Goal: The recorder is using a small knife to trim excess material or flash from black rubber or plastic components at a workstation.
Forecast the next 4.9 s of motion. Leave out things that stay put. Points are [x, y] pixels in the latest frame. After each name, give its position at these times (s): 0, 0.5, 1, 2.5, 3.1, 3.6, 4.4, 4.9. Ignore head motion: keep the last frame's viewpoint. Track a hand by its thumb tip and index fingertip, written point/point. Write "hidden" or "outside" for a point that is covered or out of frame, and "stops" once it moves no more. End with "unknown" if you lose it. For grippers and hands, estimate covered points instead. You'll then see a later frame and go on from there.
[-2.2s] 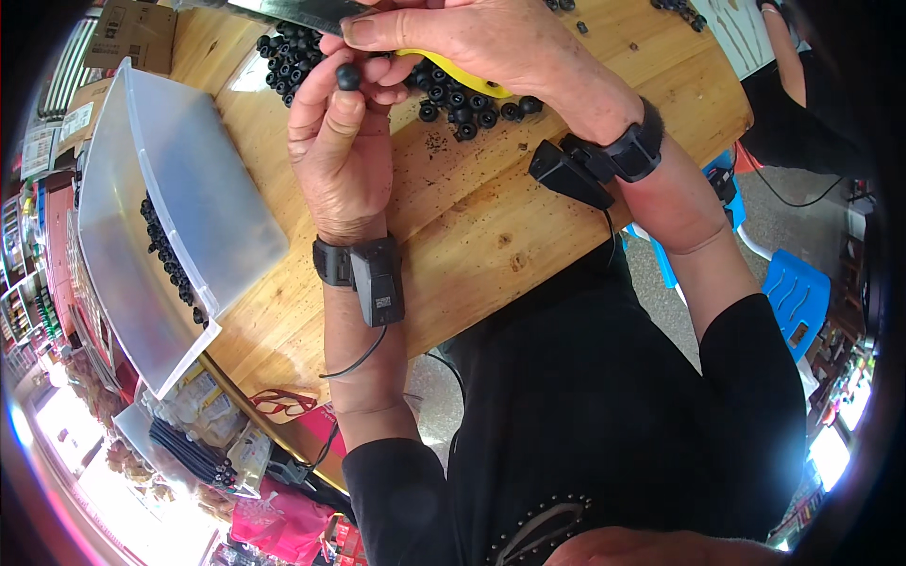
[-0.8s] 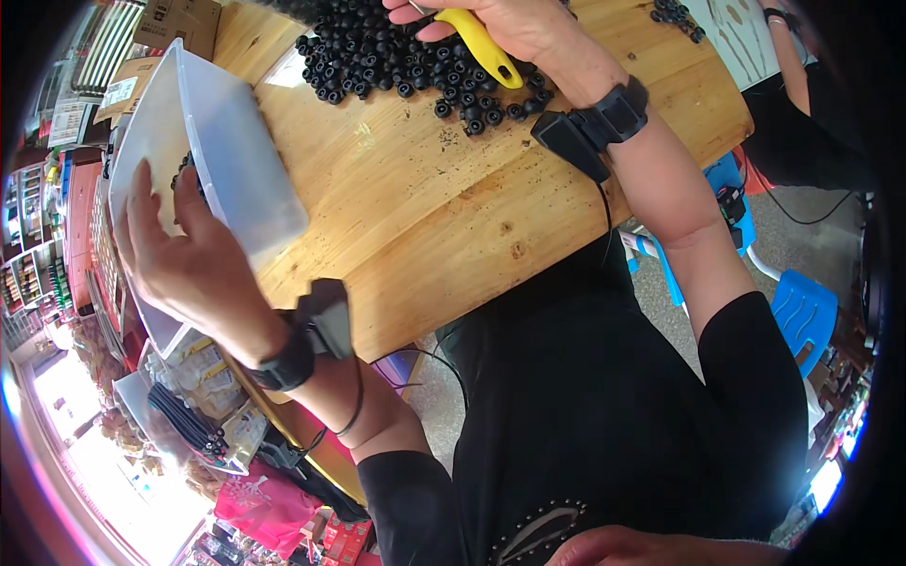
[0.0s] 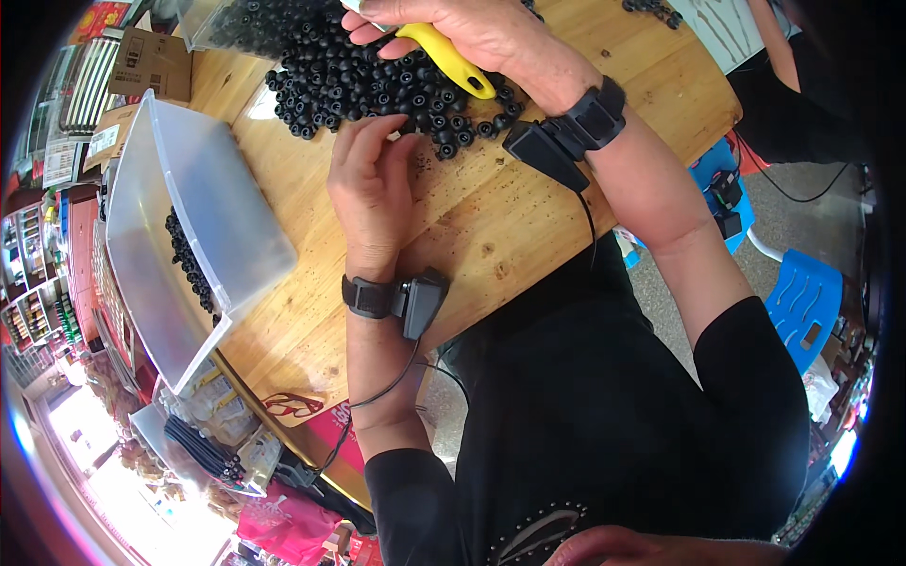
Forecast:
yellow-handled knife: [394, 24] [363, 77] [356, 98] [346, 112] [346, 105] [348, 94] [350, 87] [348, 108]
small black rubber cap: hidden [357, 117] [347, 123] [342, 130] [344, 126] [349, 122] [346, 121] [343, 126]
left hand: [399, 140]/[397, 119] [347, 138]/[346, 107] [344, 147]/[329, 116] [344, 145]/[329, 119] [344, 147]/[326, 119] [349, 142]/[333, 116] [344, 140]/[331, 109] [345, 139]/[330, 118]
right hand: [355, 11]/[345, 14] [341, 87]/[328, 88] [348, 111]/[327, 103] [340, 132]/[317, 127] [344, 120]/[324, 118] [343, 112]/[328, 111] [336, 100]/[323, 99] [343, 122]/[322, 112]

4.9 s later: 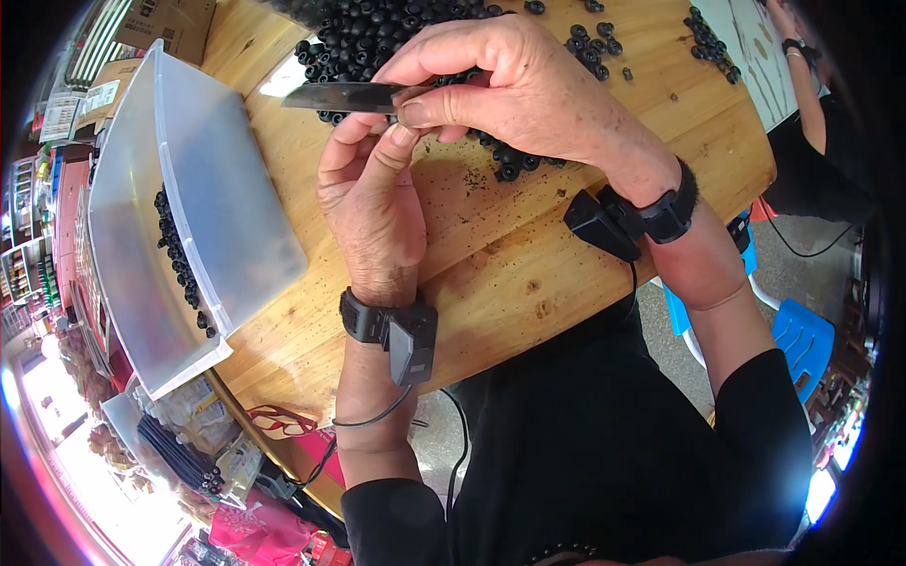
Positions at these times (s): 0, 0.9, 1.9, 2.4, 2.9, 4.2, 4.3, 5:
yellow-handled knife: [413, 99] [406, 94] [414, 74] [410, 99] [422, 58] [470, 32] [470, 30] [425, 69]
small black rubber cap: hidden hidden hidden hidden hidden [482, 167] [482, 166] [382, 124]
left hand: [393, 136]/[380, 107] [387, 138]/[381, 106] [391, 137]/[383, 98] [389, 135]/[393, 102] [387, 138]/[391, 92] [496, 184]/[479, 161] [496, 183]/[479, 159] [379, 144]/[370, 109]
right hand: [405, 115]/[379, 98] [396, 102]/[384, 91] [406, 85]/[392, 83] [400, 106]/[391, 99] [405, 60]/[402, 81] outside/[407, 6] outside/[407, 7] [405, 79]/[385, 75]

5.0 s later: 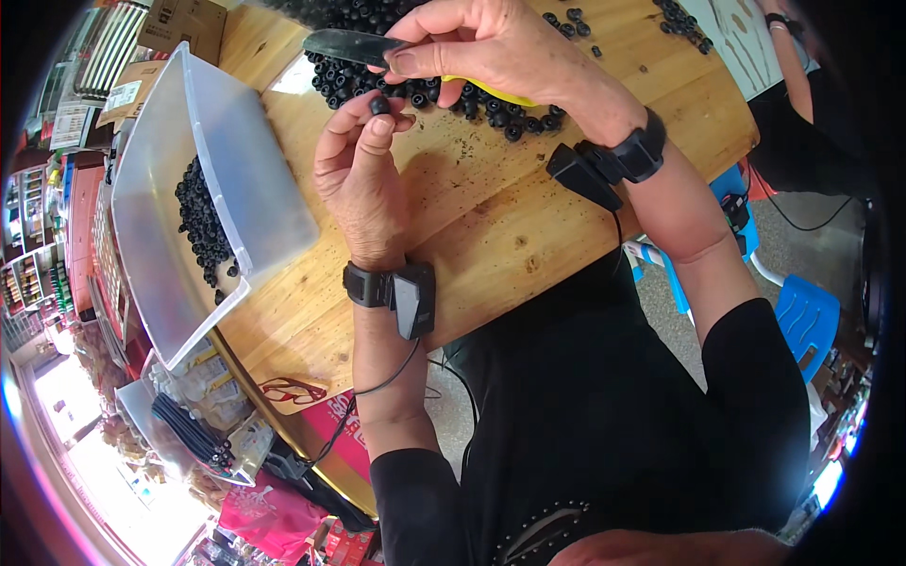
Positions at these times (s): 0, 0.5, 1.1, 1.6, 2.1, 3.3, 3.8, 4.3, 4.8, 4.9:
yellow-handled knife: [411, 58] [394, 90] [402, 74] [398, 80] [391, 91] [385, 91] [379, 86] [391, 71] [446, 37] [455, 22]
small black rubber cap: [379, 106] [376, 106] [381, 106] [385, 105] [376, 105] [373, 107] [363, 105] [371, 106] [390, 105] [404, 124]
left hand: [377, 122]/[370, 95] [371, 123]/[368, 95] [372, 124]/[375, 93] [373, 124]/[375, 94] [370, 120]/[371, 96] [375, 124]/[359, 100] [363, 125]/[354, 99] [366, 125]/[358, 91] [386, 118]/[377, 95] [411, 133]/[375, 109]
right hand: [394, 67]/[380, 65] [385, 104]/[365, 95] [388, 85]/[376, 89] [386, 94]/[373, 86] [383, 102]/[369, 93] [375, 97]/[367, 88] [376, 96]/[366, 94] [383, 84]/[364, 79] [405, 20]/[388, 6] outside

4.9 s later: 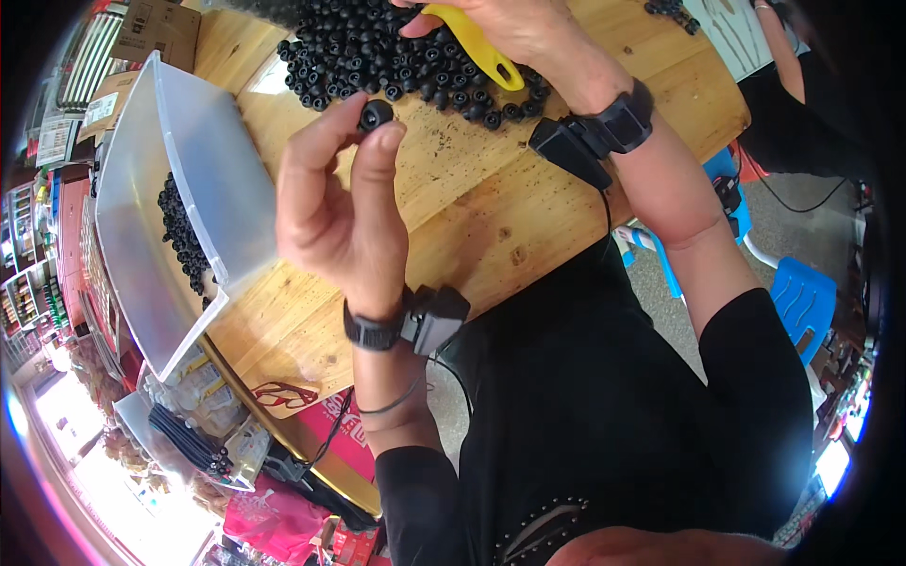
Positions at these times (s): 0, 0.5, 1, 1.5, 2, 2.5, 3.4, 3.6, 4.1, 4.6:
yellow-handled knife: [429, 7] [486, 3] outside outside [383, 37] [379, 44] [368, 61] [367, 68] [367, 85] [374, 48]
small black rubber cap: hidden hidden hidden [466, 99] [370, 81] [362, 78] [359, 79] [357, 83] [355, 91] [355, 82]
left hand: [384, 124]/[345, 102] [194, 157]/[162, 146] [471, 111]/[467, 94] [455, 115]/[453, 94] [359, 91]/[367, 68] [347, 92]/[359, 56] [357, 95]/[362, 61] [357, 97]/[349, 66] [347, 100]/[351, 74] [352, 99]/[351, 59]
right hand: outside outside outside outside [361, 53]/[341, 40] [364, 61]/[341, 44] [361, 74]/[339, 65] [359, 75]/[338, 70] [350, 89]/[328, 82] [365, 65]/[335, 62]

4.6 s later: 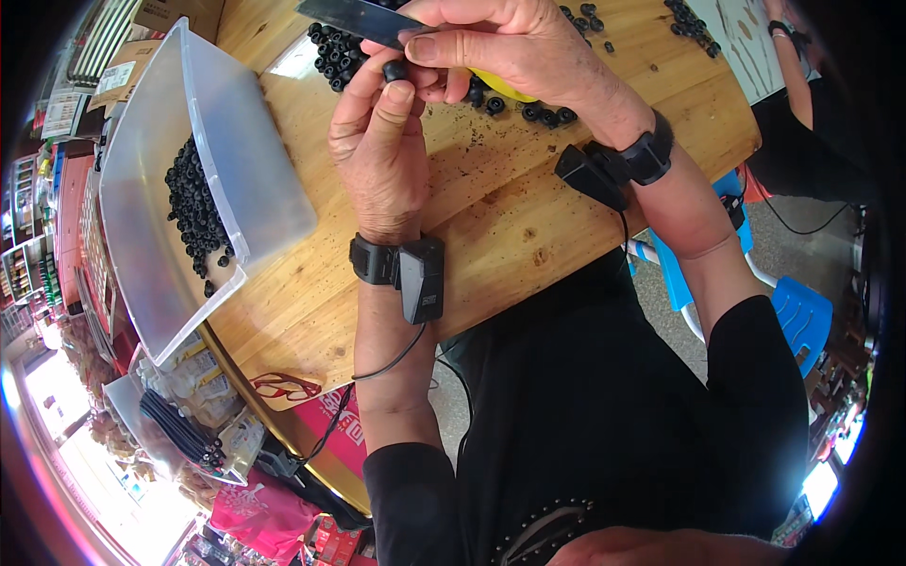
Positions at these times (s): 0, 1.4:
small black rubber cap: [395, 71] [419, 77]
left hand: [392, 87]/[393, 47] [415, 94]/[417, 51]

